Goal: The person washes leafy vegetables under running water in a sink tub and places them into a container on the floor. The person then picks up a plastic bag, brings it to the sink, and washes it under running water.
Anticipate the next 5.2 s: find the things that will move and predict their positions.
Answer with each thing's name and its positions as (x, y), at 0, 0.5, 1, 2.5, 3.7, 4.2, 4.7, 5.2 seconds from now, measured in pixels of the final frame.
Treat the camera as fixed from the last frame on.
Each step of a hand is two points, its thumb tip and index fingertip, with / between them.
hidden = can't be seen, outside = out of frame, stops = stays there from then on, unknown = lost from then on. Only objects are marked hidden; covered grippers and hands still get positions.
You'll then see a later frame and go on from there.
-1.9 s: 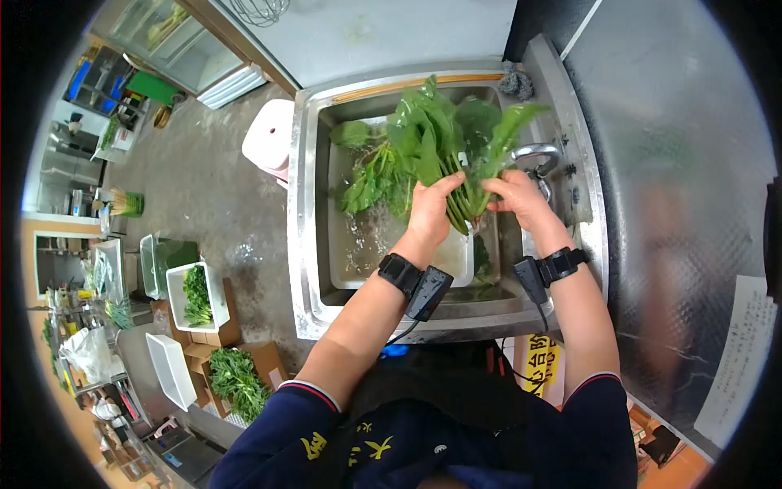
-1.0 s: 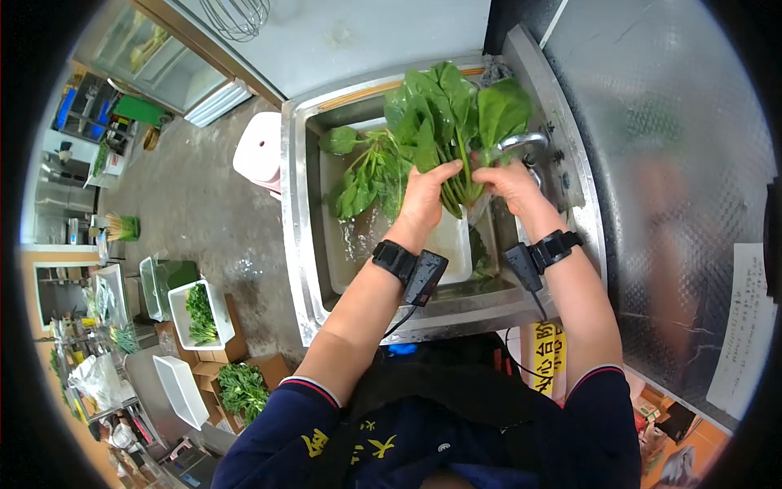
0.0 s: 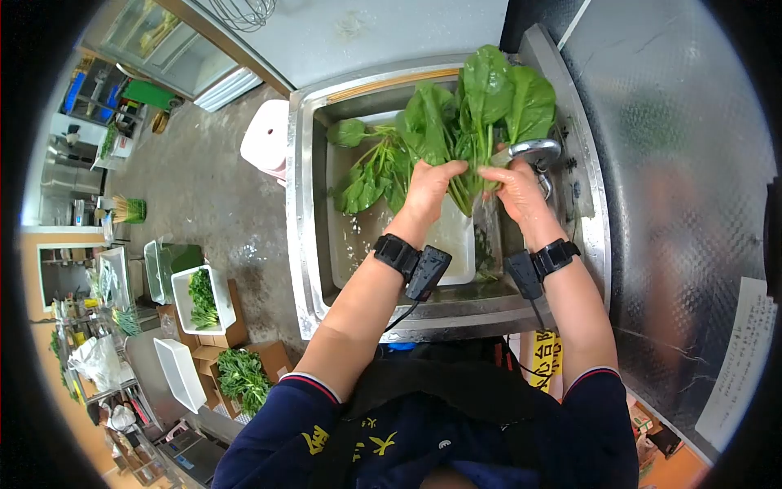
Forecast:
large bunch of spinach: (472, 128) (480, 136) (488, 131) (484, 121) (494, 116) (484, 119) (480, 117) (465, 145)
left hand: (465, 163)/(466, 154) (462, 167)/(461, 161) (453, 149)/(467, 143) (473, 157)/(449, 131) (472, 146)/(437, 120) (477, 149)/(459, 124) (466, 150)/(453, 128) (475, 158)/(481, 164)
right hand: (483, 165)/(490, 144) (492, 161)/(505, 144) (492, 162)/(508, 135) (489, 174)/(496, 149) (493, 156)/(504, 137) (489, 154)/(498, 131) (485, 148)/(495, 127) (490, 162)/(492, 152)

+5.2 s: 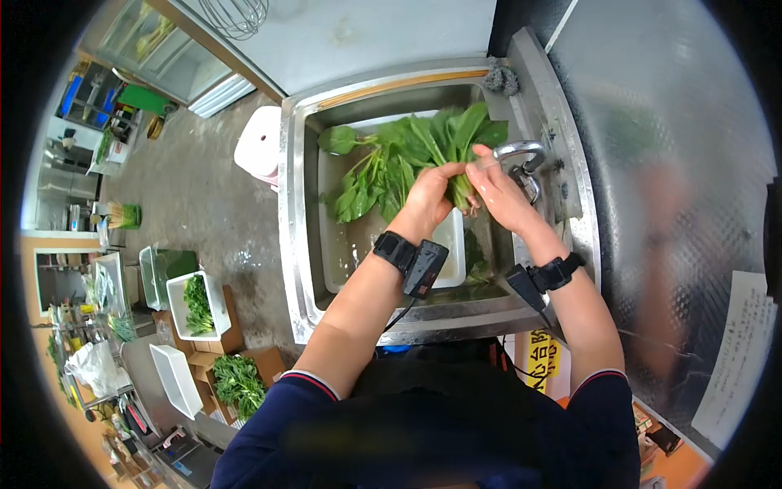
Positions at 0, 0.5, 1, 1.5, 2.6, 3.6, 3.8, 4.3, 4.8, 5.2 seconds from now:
large bunch of spinach: (452, 149) (454, 186) (434, 198) (398, 181) (167, 304) (83, 249) (212, 265) (170, 305) (194, 321) (188, 321)
left hand: (462, 162)/(468, 167) (463, 192)/(470, 192) (449, 237)/(454, 235) (374, 288)/(358, 254) (198, 374)/(209, 368) (157, 349)/(164, 343) (177, 381)/(183, 380) (182, 378)/(188, 376) (232, 400)/(238, 400) (214, 387)/(219, 386)
right hand: (476, 165)/(479, 155) (527, 201)/(522, 190) (434, 206)/(429, 195) (390, 196)/(393, 186) (168, 318)/(170, 306) (94, 263)/(96, 256) (206, 265)/(206, 250) (171, 311)/(174, 308) (201, 327)/(190, 313) (182, 310)/(180, 304)

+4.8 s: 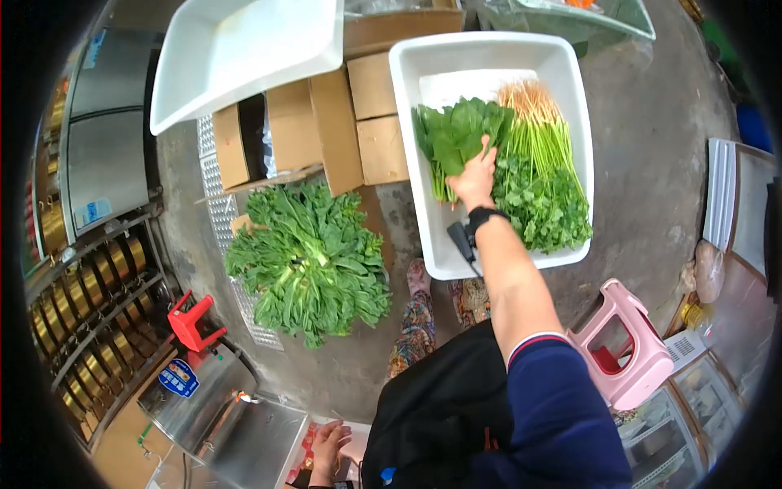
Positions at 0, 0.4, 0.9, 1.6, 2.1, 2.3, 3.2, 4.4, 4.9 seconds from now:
left hand: (337, 425)/(341, 422) (348, 415)/(352, 408) (357, 409)/(359, 403) (338, 432)/(338, 420) (324, 436)/(326, 419) (333, 441)/(334, 428) outside outside outside
right hand: (452, 177)/(490, 133) (520, 154)/(534, 132) (456, 165)/(458, 146) (495, 172)/(490, 161) (553, 440)/(557, 430) (504, 486)/(507, 481) outside outside outside

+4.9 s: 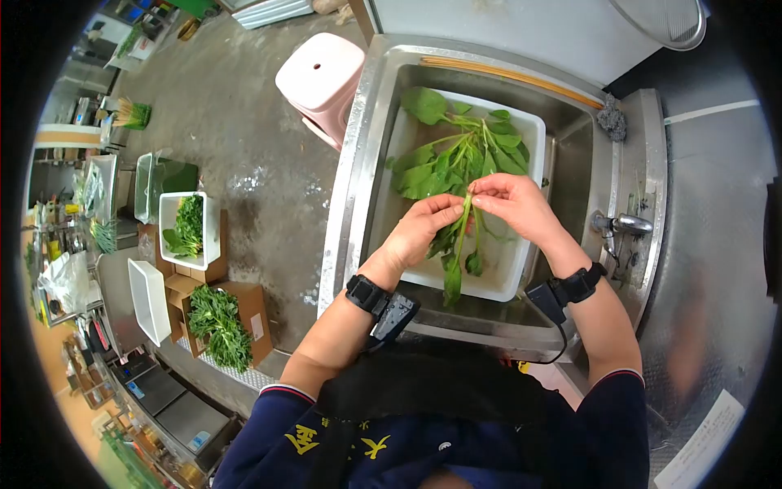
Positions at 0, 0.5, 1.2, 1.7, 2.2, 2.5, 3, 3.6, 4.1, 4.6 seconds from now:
smaller bunch of spinach: (462, 196) (445, 191) (444, 193) (449, 228) (447, 243) (444, 248) (444, 217) (405, 238) (432, 216) (415, 236)
left hand: (462, 205)/(472, 203) (443, 212)/(446, 214) (428, 195)/(424, 171) (445, 210)/(450, 182) (435, 213)/(452, 196) (441, 214)/(454, 200) (458, 230)/(446, 189) (411, 210)/(403, 193) (439, 198)/(438, 171) (422, 216)/(420, 204)
right hand: (477, 197)/(472, 189) (477, 182)/(477, 176) (466, 188)/(471, 161) (505, 192)/(516, 186) (460, 201)/(449, 190) (474, 194)/(473, 173) (465, 208)/(467, 192) (464, 123)/(469, 127) (487, 145)/(479, 146) (454, 146)/(456, 139)

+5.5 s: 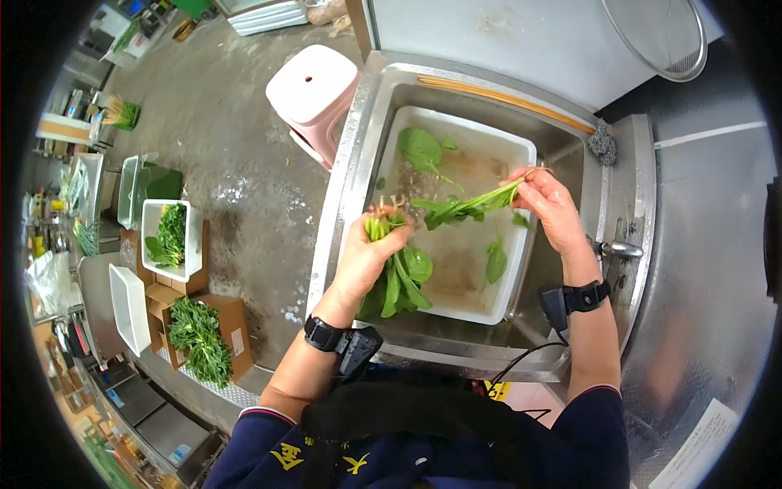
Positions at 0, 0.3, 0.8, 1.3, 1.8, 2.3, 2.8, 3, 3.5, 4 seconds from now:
smaller bunch of spinach: (393, 263) (459, 286) (445, 267) (545, 276) (512, 258) (505, 254) (507, 254) (508, 253) (539, 293) (543, 291)
chrome faucet handle: (599, 260) (599, 260) (601, 277) (610, 285) (621, 290) stops
left hand: (407, 229)/(406, 219) (477, 274)/(475, 249) (457, 228)/(464, 220) (576, 249)/(572, 232) (536, 254)/(543, 213) (534, 253)/(541, 212) (540, 260)/(559, 219) (541, 262)/(558, 220) (560, 280)/(568, 251) (575, 281)/(578, 259)
right hand: (523, 181)/(512, 173) (484, 243)/(478, 232) (602, 291)/(609, 279) (601, 295)/(611, 280) (578, 236)/(568, 236) (567, 248)/(558, 237) (572, 237)/(562, 231) (581, 225)/(563, 233) (589, 244)/(578, 240) (574, 247)/(568, 242)

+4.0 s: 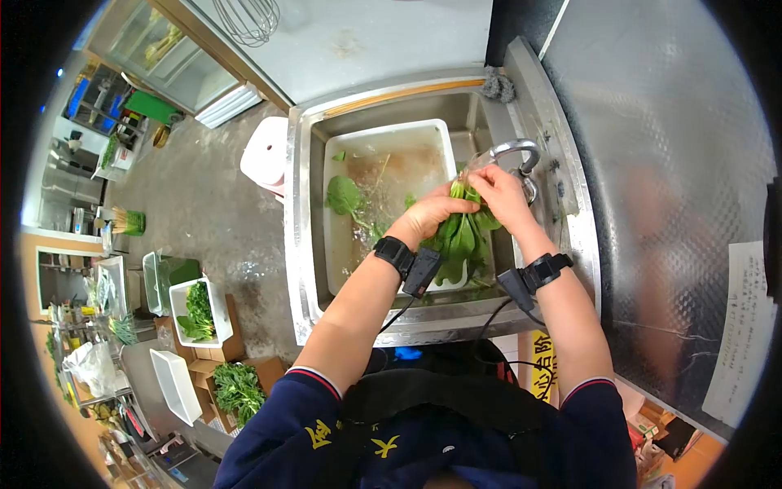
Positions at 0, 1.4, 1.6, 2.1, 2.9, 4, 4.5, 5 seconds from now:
smaller bunch of spinach: (459, 227) (463, 213) (463, 220) (457, 217) (437, 199) (415, 156) (424, 156) (444, 159)
left hand: (478, 203)/(482, 185) (477, 196)/(467, 172) (478, 202)/(468, 180) (461, 201)/(453, 175) (457, 207)/(451, 181) (442, 167)/(450, 161) (454, 174)/(459, 169) (453, 185)/(457, 178)
right hand: (469, 176)/(469, 177) (470, 162)/(477, 164) (470, 157)/(476, 168) (472, 163)/(474, 165) (482, 171)/(476, 170) (458, 195)/(467, 176) (463, 190)/(463, 190) (469, 192)/(465, 187)

